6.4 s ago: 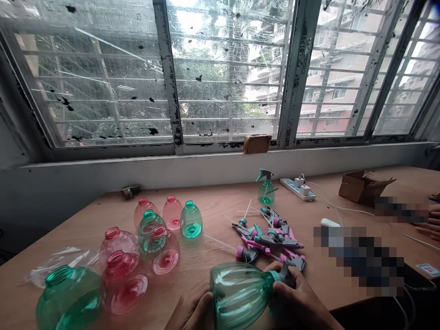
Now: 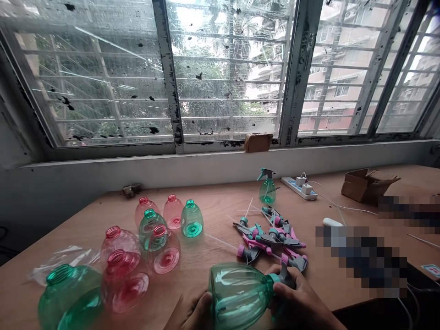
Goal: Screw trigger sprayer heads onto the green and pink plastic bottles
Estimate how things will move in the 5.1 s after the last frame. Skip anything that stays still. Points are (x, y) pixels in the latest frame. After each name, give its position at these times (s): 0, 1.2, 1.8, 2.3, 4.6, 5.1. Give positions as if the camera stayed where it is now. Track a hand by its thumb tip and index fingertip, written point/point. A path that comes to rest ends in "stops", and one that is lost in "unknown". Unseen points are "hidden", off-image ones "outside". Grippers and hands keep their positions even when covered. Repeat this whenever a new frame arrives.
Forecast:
left hand: (214, 292)/(225, 316) (207, 298)/(214, 263) (208, 290)/(216, 265) (207, 293)/(213, 262) (213, 289)/(225, 313) (212, 292)/(225, 276)

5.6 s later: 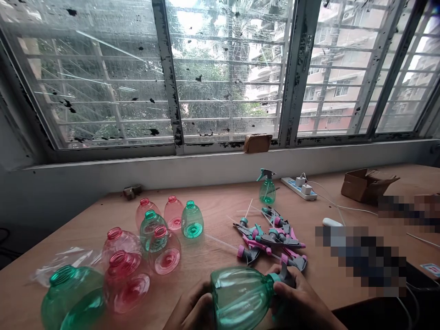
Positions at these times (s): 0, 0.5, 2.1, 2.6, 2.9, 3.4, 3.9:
left hand: (212, 295)/(226, 292) (210, 294)/(221, 304) (213, 295)/(231, 294) (212, 290)/(229, 302) (209, 291)/(222, 273) (214, 293)/(227, 279) (214, 291)/(233, 298)

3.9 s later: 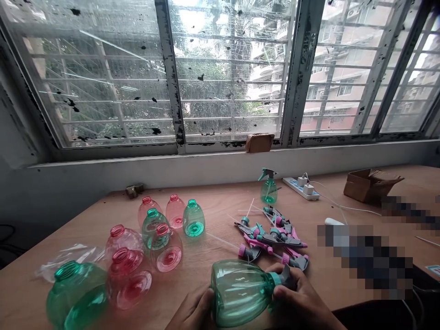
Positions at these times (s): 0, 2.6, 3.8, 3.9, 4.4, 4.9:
green ribbed plastic bottle: (241, 292) (293, 199) stops
teal and grey trigger sprayer head: (285, 278) (300, 180) stops
green ribbed plastic bottle: (194, 218) (194, 218) (223, 284) (223, 285) (201, 264) (202, 264)
pink and grey trigger sprayer head: (250, 253) (250, 253) (250, 253) (250, 253) (252, 260) (242, 263)
left hand: (216, 288)/(235, 296) (230, 328)/(236, 294) (211, 297)/(201, 251) (206, 296)/(203, 253) (183, 266)/(194, 261) (186, 263)/(188, 254)
right hand: (273, 289)/(267, 280) (298, 175)/(310, 178) (254, 278)/(250, 269) (261, 270)/(245, 262) (250, 266)/(243, 253) (245, 271)/(238, 246)

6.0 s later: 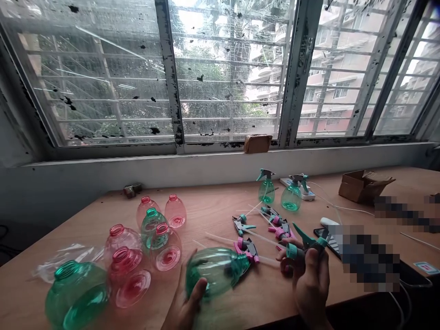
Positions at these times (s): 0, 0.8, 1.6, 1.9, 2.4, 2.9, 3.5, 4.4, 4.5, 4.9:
green ribbed plastic bottle: (215, 272) (214, 270) (228, 280) (229, 281) (228, 277) (225, 283) (228, 287) (233, 276) (232, 277) (231, 280)
teal and grey trigger sprayer head: (307, 251) (285, 260) (273, 261) (273, 259) (275, 265) (273, 269) (276, 266) (280, 265) (278, 263) (281, 266)
left hand: (199, 271)/(197, 251) (201, 270)/(194, 247) (221, 313)/(207, 257) (222, 309)/(210, 258) (214, 295)/(206, 255) (216, 299)/(206, 253) (211, 289)/(211, 257) (219, 306)/(209, 256) (209, 292)/(206, 253) (208, 285)/(210, 261)
right hand: (310, 246)/(297, 246) (286, 244)/(275, 246) (257, 274)/(256, 259) (258, 275)/(257, 260) (256, 278)/(254, 266) (254, 284)/(253, 272) (257, 278)/(258, 274) (260, 269)/(260, 269) (260, 271)/(260, 270) (259, 277)/(258, 273)

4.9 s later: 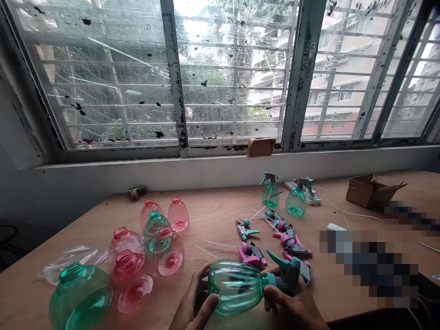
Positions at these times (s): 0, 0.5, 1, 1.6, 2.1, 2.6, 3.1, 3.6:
left hand: (212, 292)/(214, 266) (208, 287)/(215, 263) (213, 295)/(213, 263) (208, 289)/(210, 260) (203, 293)/(211, 260) (213, 302)/(213, 259) (225, 316)/(216, 262) (221, 299)/(216, 260)
right hand: (265, 284)/(263, 280) (266, 290)/(260, 275) (267, 275)/(261, 278) (268, 282)/(264, 270) (267, 288)/(260, 275) (270, 277)/(262, 274) (263, 284)/(260, 273) (263, 284)/(261, 274)

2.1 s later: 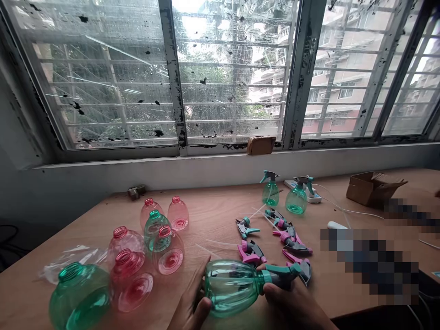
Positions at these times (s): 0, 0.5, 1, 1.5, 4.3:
teal and grey trigger sprayer head: (280, 276) (284, 267) stops
left hand: (202, 292)/(210, 258) (213, 301)/(212, 257) (224, 313)/(215, 261) (220, 297)/(216, 258) unknown
right hand: (266, 286)/(260, 273) (269, 275)/(261, 272) (262, 282)/(260, 271) stops

